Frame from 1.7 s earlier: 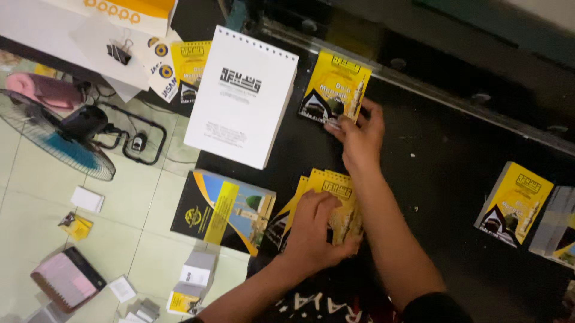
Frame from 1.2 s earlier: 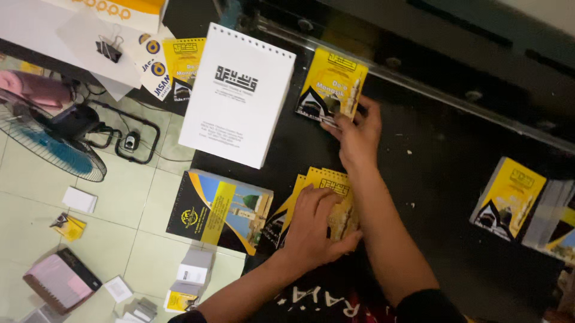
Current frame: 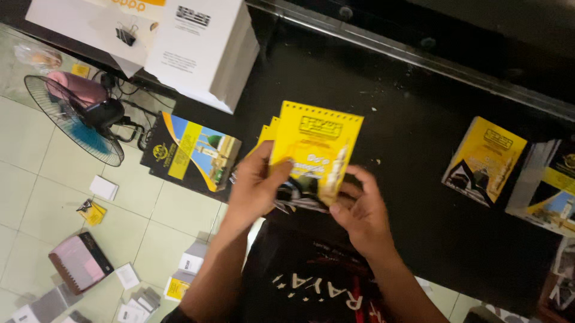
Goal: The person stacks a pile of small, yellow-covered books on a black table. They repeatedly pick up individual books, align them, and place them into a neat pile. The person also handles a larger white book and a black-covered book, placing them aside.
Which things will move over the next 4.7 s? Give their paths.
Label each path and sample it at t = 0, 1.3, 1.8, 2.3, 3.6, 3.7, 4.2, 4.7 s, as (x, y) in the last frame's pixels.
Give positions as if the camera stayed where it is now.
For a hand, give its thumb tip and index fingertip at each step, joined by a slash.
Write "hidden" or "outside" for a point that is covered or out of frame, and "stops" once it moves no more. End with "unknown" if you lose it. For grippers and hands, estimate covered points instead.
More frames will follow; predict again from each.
yellow booklet: (313, 157) (289, 163) stops
yellow booklet: (485, 161) (484, 163) (466, 203) (429, 217) (302, 56) stops
left hand: (295, 166)/(297, 151) (472, 171)/(462, 159) (435, 195)/(439, 189) (433, 214)/(437, 202) (293, 154)/(275, 131) (292, 155)/(276, 132) (292, 158)/(281, 136) (293, 167)/(281, 142)
right hand: (331, 206)/(346, 169) (476, 205)/(504, 199) (466, 213)/(526, 197) (430, 210)/(448, 197) (302, 80)/(319, 68) (303, 80)/(321, 68) (301, 82)/(326, 57) (302, 82)/(324, 54)

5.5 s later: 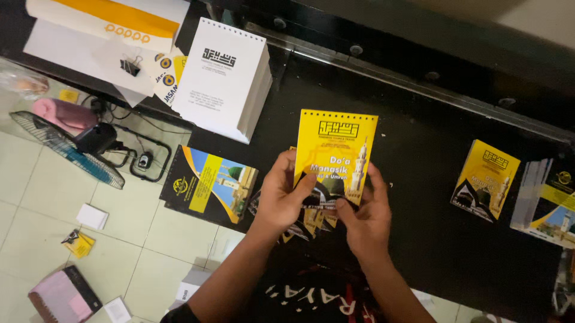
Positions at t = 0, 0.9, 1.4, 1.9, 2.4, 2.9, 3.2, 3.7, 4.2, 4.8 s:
yellow booklet: (334, 159) (313, 186) stops
yellow booklet: (485, 179) (485, 179) (486, 180) (467, 214) (457, 250) (435, 219) (384, 179) (312, 98) (312, 86) (312, 86)
left hand: (317, 173)/(314, 158) (477, 206)/(460, 180) (480, 192)/(467, 178) (450, 225)/(456, 214) (473, 258)/(466, 249) (455, 238)/(457, 228) (394, 190)/(392, 173) (313, 185)/(292, 169) (321, 179)/(310, 158) (326, 175)/(316, 152)
right hand: (340, 201)/(371, 166) (486, 228)/(512, 218) (486, 231)/(503, 215) (498, 249)/(529, 227) (454, 248)/(465, 246) (442, 246)/(466, 226) (399, 214)/(421, 188) (322, 119)/(335, 106) (317, 105)/(331, 95) (317, 103)/(334, 94)

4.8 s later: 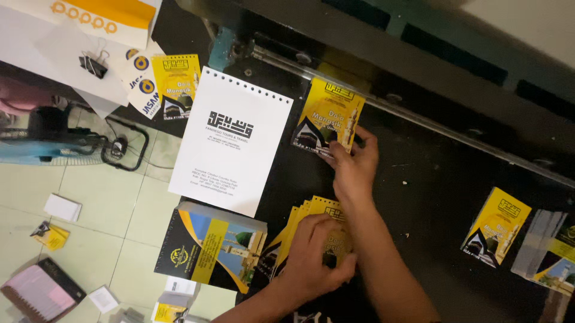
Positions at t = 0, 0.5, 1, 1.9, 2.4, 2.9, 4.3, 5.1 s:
yellow booklet: (328, 118) (328, 112) (354, 192) (329, 251) stops
yellow booklet: (495, 226) (495, 226) (495, 226) (495, 226) (495, 234) (504, 291) (420, 240) (324, 118)
left hand: (351, 253)/(339, 225) (359, 288)/(346, 259) (329, 279)/(317, 258) (473, 292)/(465, 258) (508, 254)/(463, 218) (506, 295)/(517, 279) (416, 270)/(406, 242) (338, 260)/(313, 208)
right hand: (334, 143)/(354, 130) (335, 140)/(353, 126) (366, 237)/(390, 210) (489, 281)/(512, 268) (493, 263)/(497, 253) (504, 297)/(532, 279) (431, 272)/(448, 232) (328, 149)/(347, 130)

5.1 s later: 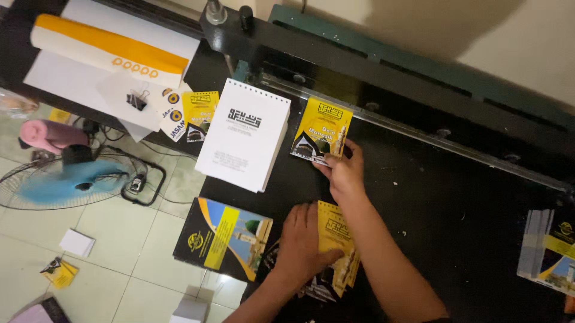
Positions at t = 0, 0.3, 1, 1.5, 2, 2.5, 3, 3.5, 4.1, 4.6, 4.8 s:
yellow booklet: (322, 131) (323, 129) (324, 128) (326, 130) (370, 202) (352, 254) hidden hidden hidden hidden hidden
stack of yellow booklets: (325, 249) (325, 249) (325, 249) (325, 249) (325, 249) (325, 249) (311, 261) (329, 284) (390, 275) (412, 291) (406, 290)
left hand: (340, 254)/(315, 204) (342, 254)/(317, 205) (338, 253)/(318, 204) (346, 250)/(321, 202) (344, 273)/(310, 215) (330, 278)/(308, 236) (319, 293)/(269, 282) (319, 306)/(268, 292) (393, 320)/(368, 288) (405, 311)/(385, 277) (407, 309)/(390, 277)
right hand: (326, 157)/(342, 142) (329, 154)/(345, 139) (329, 153)/(345, 139) (330, 153)/(351, 139) (370, 239)/(396, 210) (387, 299)/(391, 261) (331, 265)/(338, 219) (355, 286)/(360, 248) (406, 293)/(415, 253) outside/(454, 261) outside/(466, 300)

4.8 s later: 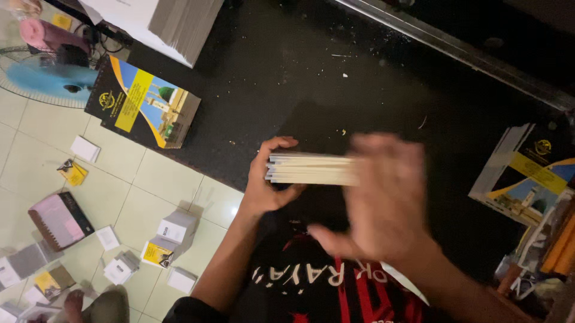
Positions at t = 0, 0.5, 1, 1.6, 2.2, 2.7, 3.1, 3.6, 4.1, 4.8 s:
stack of yellow booklets: (314, 170) (306, 170) (345, 186) (332, 166) (323, 170) (312, 162) (312, 162) (310, 166) (305, 176) (268, 173)
left hand: (304, 181)/(289, 146) (300, 181)/(290, 158) (339, 170)/(344, 163) (324, 210)/(326, 127) (321, 183)/(319, 158) (328, 180)/(336, 153) (336, 162)/(333, 158) (276, 177)/(286, 147) (264, 187)/(277, 152) (188, 179)/(200, 157)
right hand: (316, 233)/(350, 162) (323, 185)/(314, 155) (333, 196)/(355, 149) (348, 207)/(356, 159) (341, 182)/(333, 160) (335, 184)/(358, 150) (344, 198)/(360, 149) (336, 192)/(345, 162) (340, 205)/(340, 170) (314, 207)/(322, 167)

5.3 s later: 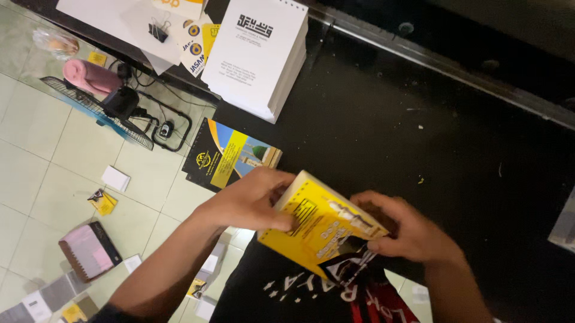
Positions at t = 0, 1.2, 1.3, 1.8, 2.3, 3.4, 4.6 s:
stack of yellow booklets: (323, 228) (315, 112) (317, 115) (436, 206) (546, 199) stops
stack of black-covered books with mosque picture: (564, 220) (564, 220) (564, 220) (564, 220) (564, 220) outside (503, 261)
left hand: (298, 228)/(310, 206) (272, 203)/(267, 183) (329, 226)/(325, 203) (430, 229)/(431, 222) (572, 259)/(569, 249) outside outside/(571, 223)
right hand: (364, 249)/(350, 210) (323, 134)/(331, 127) (324, 138)/(330, 136) (448, 234)/(451, 219) (558, 231)/(556, 224) outside (541, 322)/outside

